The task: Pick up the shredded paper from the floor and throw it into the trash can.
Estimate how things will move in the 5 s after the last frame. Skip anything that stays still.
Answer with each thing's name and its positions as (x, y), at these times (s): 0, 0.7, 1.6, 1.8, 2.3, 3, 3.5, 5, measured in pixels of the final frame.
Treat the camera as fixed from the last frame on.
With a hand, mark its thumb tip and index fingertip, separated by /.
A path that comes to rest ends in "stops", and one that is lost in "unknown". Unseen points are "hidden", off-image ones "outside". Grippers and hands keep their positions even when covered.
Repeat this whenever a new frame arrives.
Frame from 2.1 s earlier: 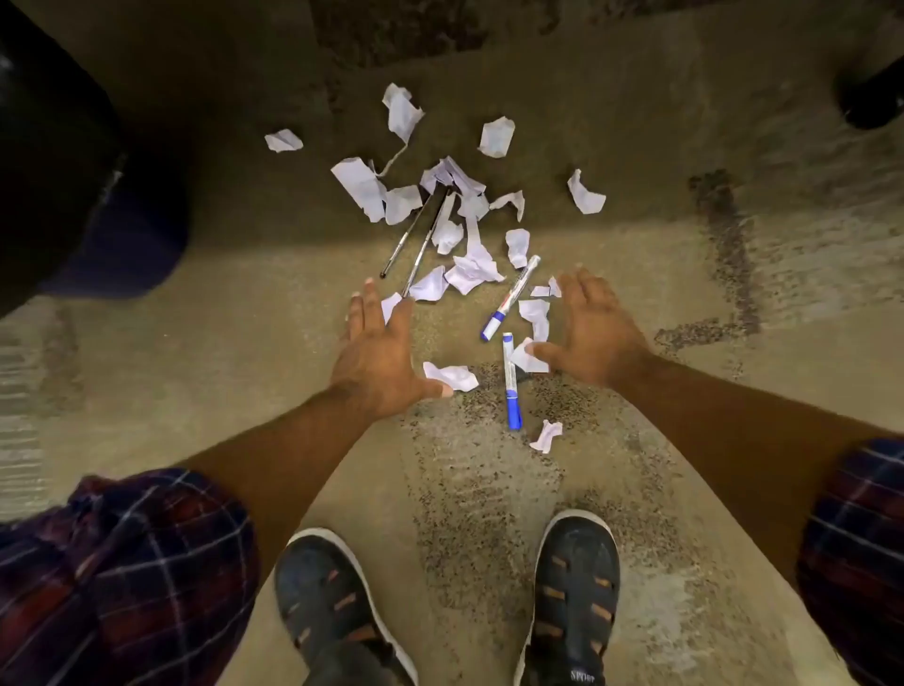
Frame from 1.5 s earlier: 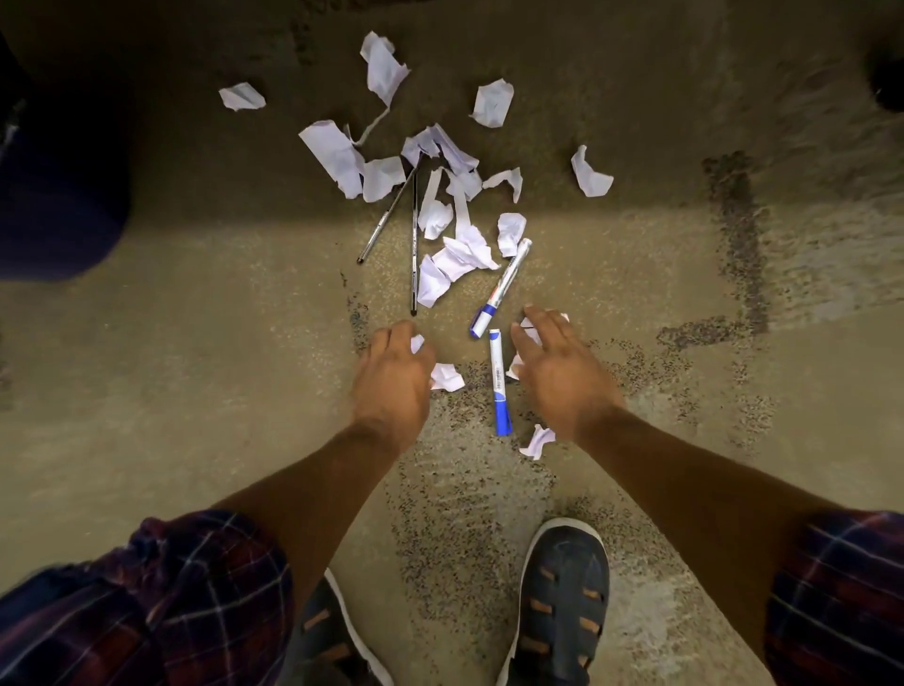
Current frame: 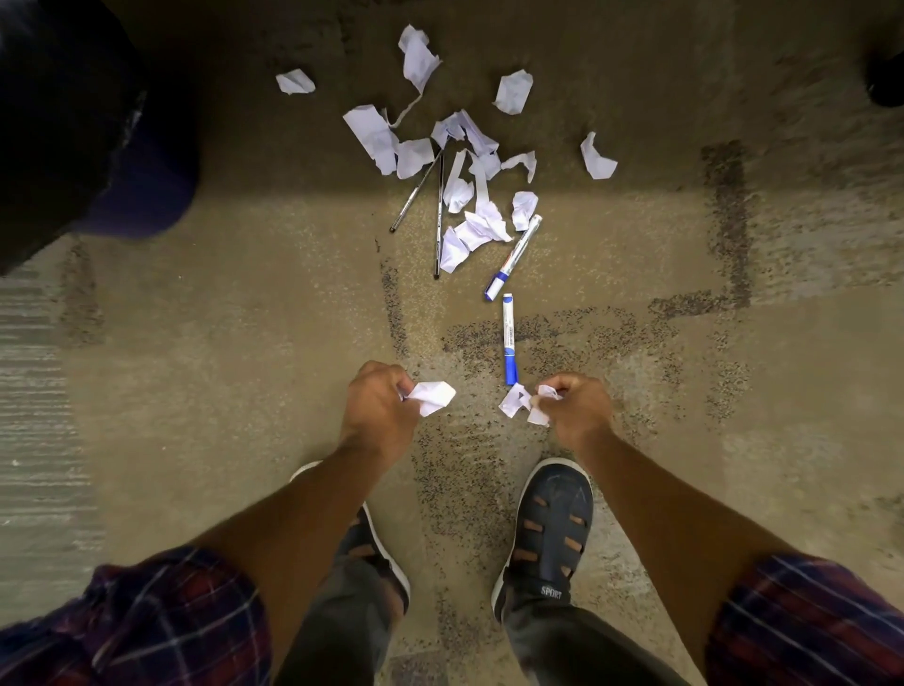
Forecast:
white paper scraps: (428, 396) (406, 418) (104, 196) (6, 142) (63, 176) (63, 176) hidden hidden
white paper scraps: (531, 403) (505, 408) (172, 159) (79, 108) (70, 163) (70, 163) hidden hidden
bunch of white paper scraps: (482, 219) (482, 219) (482, 219) (482, 219) (482, 219) (482, 219) (482, 219) (484, 181)
left hand: (404, 403)/(410, 400) (380, 428)/(382, 423) outside outside outside (239, 99)/(226, 107) (443, 210)/(421, 211) (444, 168)/(448, 130)
right hand: (531, 403)/(534, 394) (502, 412)/(513, 400) outside outside outside (375, 143)/(395, 96) (572, 166)/(605, 124) (458, 149)/(461, 132)

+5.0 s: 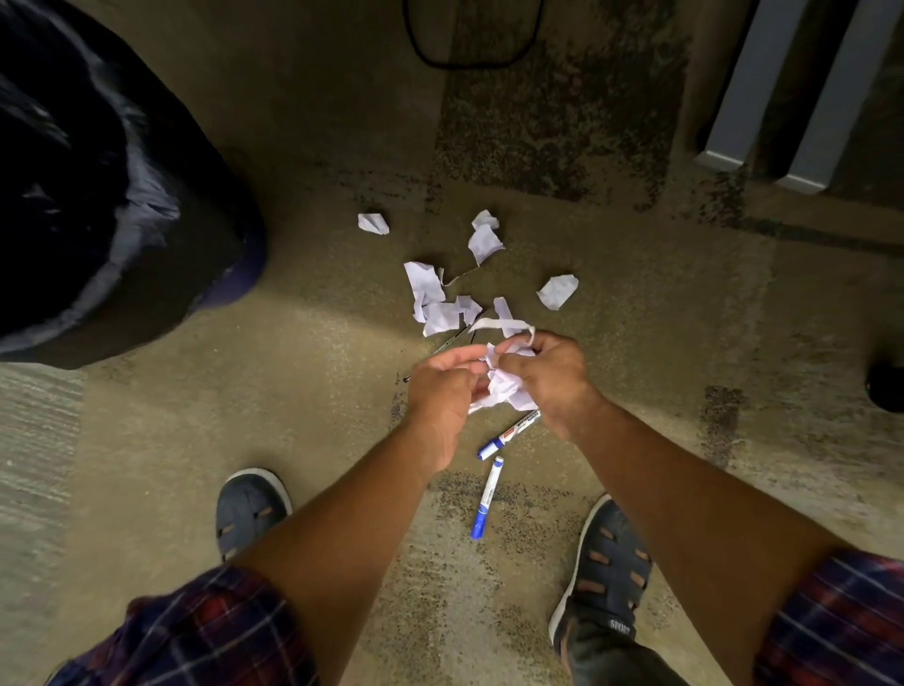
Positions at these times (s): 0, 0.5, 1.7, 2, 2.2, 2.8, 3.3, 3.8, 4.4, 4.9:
bunch of white paper scraps: (506, 375) (408, 308) (129, 227) (129, 227) (129, 227) hidden hidden hidden hidden hidden
white paper scraps: (424, 287) (424, 287) (424, 287) (424, 287) (424, 287) (424, 287) (417, 284) (368, 306) (196, 280) outside
white paper scraps: (484, 238) (484, 238) (484, 238) (484, 238) (484, 238) (484, 238) (451, 257) (489, 273) (310, 217) (28, 188)
left hand: (471, 384)/(485, 351) (273, 328)/(290, 297) outside (162, 210)/(146, 147) (317, 250)/(312, 190) (441, 277)/(414, 228) (409, 265)/(416, 260) (359, 299)/(360, 293) (186, 251)/(174, 245) outside
right hand: (489, 362)/(496, 354) (371, 297)/(365, 286) (45, 161)/(48, 124) (296, 228)/(277, 190) (437, 281)/(449, 253) (514, 259)/(562, 251) (438, 264)/(445, 242) (485, 283)/(476, 278) (277, 221)/(274, 205) outside

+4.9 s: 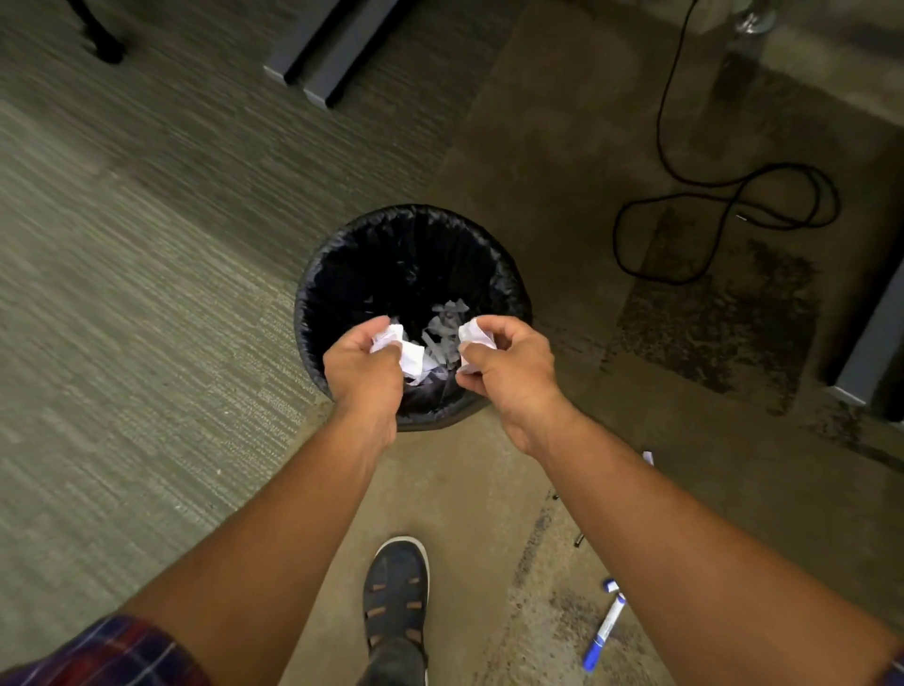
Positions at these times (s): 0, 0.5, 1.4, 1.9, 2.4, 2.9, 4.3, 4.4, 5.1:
white paper scraps: (400, 351) (433, 352) hidden hidden hidden hidden hidden hidden hidden
white paper scraps: (475, 344) (453, 340) hidden hidden hidden hidden hidden hidden hidden
white paper scraps: (593, 455) (593, 455) (593, 455) (593, 455) (591, 454) (587, 458) (524, 418) (476, 387) (417, 353)
white paper scraps: (647, 458) (647, 458) (647, 458) (648, 465) (653, 457) (701, 495) (595, 434) (551, 402) (443, 343)
left hand: (397, 348)/(389, 319) (425, 342)/(416, 317) (555, 440)/(548, 419) (547, 447)/(546, 449) (581, 451)/(579, 443) (601, 441)/(583, 435) (521, 409)/(542, 408) (472, 387)/(493, 383) (384, 331)/(379, 315)
right hand: (466, 344)/(471, 322) (505, 352)/(516, 334) (677, 481)/(684, 471) (639, 470)/(659, 459) (662, 463)/(664, 460) (704, 494)/(703, 483) (605, 425)/(596, 420) (564, 397)/(557, 389) (479, 341)/(487, 313)

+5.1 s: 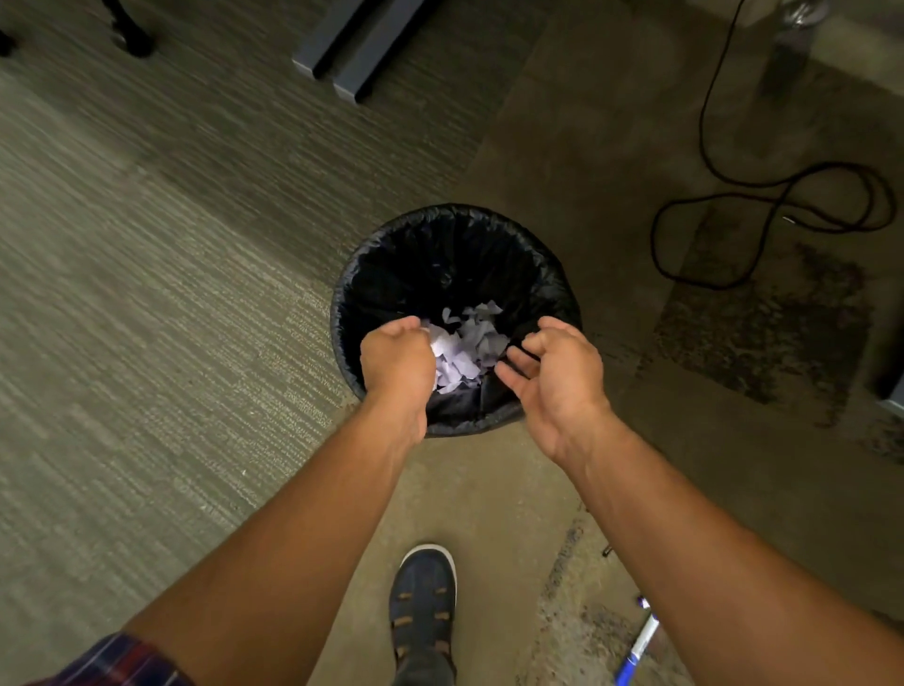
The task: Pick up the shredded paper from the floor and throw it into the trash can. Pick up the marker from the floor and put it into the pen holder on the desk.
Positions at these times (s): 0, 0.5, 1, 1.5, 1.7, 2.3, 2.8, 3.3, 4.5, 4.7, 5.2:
white marker with blue-banded cap: (644, 603) (644, 603) (644, 603) (644, 603) (644, 603) (644, 603) (644, 603) (644, 603) (644, 603) (649, 586) (680, 580)
white paper scrap: (614, 506) (614, 506) (614, 506) (614, 506) (618, 504) (633, 478) (546, 386) (464, 361) hidden hidden hidden
small white paper scrap: (644, 461) (644, 461) (644, 461) (667, 462) (677, 463) (713, 466) (612, 373) (517, 349) hidden hidden hidden
left hand: (426, 337)/(419, 319) (594, 396)/(591, 364) (606, 497)/(589, 483) (617, 490)/(595, 487) (625, 492)/(601, 493) (632, 469)/(623, 470) (529, 374)/(527, 375) (436, 342)/(433, 335) (640, 642)/(629, 638) (661, 658)/(634, 644) (660, 642)/(661, 643)
right hand: (529, 350)/(536, 320) (675, 389)/(674, 371) (657, 457)/(673, 456) (671, 453)/(669, 450) (696, 460)/(697, 460) (714, 473)/(733, 459) (619, 377)/(610, 368) (569, 358)/(565, 345) (705, 601)/(691, 586) (695, 610)/(676, 580) (725, 599)/(716, 592)

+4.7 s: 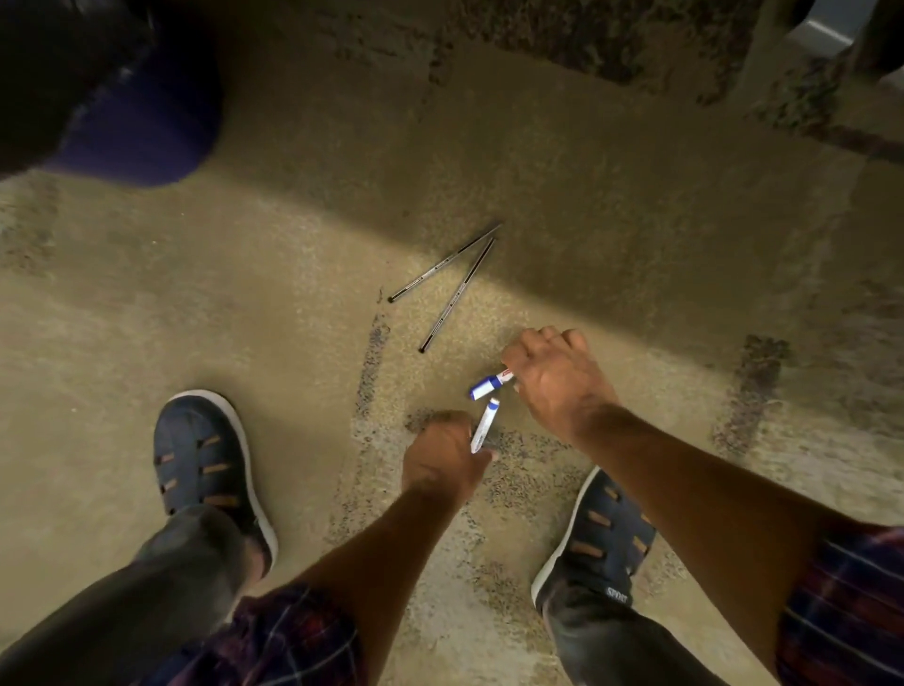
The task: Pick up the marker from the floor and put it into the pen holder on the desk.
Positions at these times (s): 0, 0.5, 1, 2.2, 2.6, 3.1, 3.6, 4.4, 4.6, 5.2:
white marker with blue cap: (480, 438) (449, 435) (370, 265) hidden hidden hidden hidden hidden hidden hidden
white marker with blue-banded cap: (507, 376) (522, 358) (528, 29) hidden hidden hidden hidden hidden hidden hidden
left hand: (497, 446)/(469, 439) (459, 431)/(460, 431) (367, 285)/(377, 250) unknown
right hand: (531, 385)/(509, 358) (535, 358)/(524, 352) (518, 48)/(522, 25) unknown

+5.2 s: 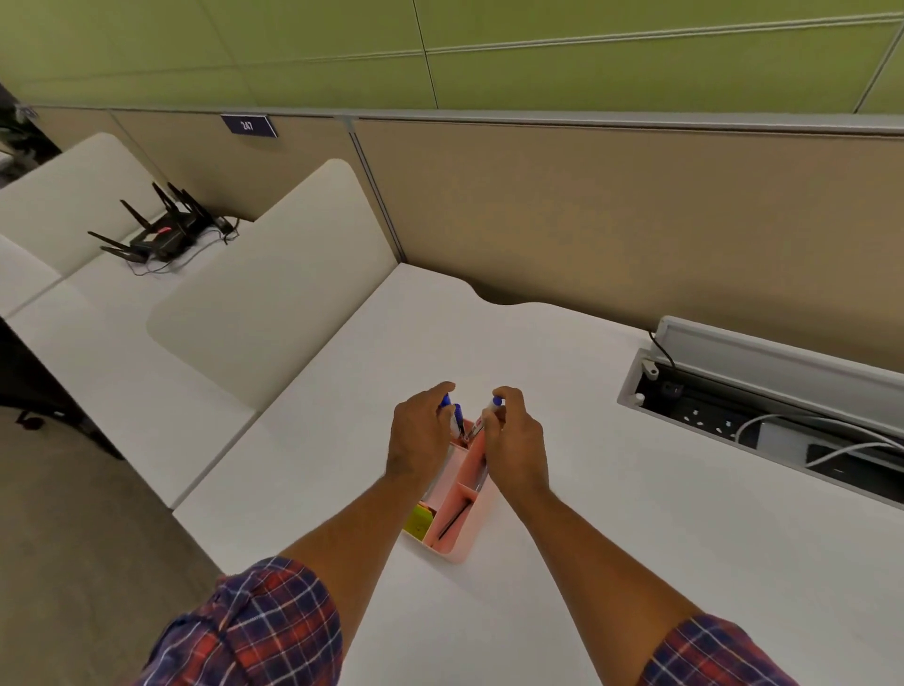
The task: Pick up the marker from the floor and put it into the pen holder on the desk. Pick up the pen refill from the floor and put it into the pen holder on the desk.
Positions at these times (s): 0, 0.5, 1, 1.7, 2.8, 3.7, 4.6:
white marker with blue cap: (452, 413) (455, 424) (462, 436) (462, 436) (462, 436) hidden hidden
left hand: (449, 407)/(444, 386) (444, 424)/(447, 409) (447, 444)/(438, 424) (405, 672)/(377, 578) outside outside outside
right hand: (494, 407)/(495, 396) (481, 431)/(477, 415) (487, 468)/(486, 446) outside/(504, 617) outside outside outside

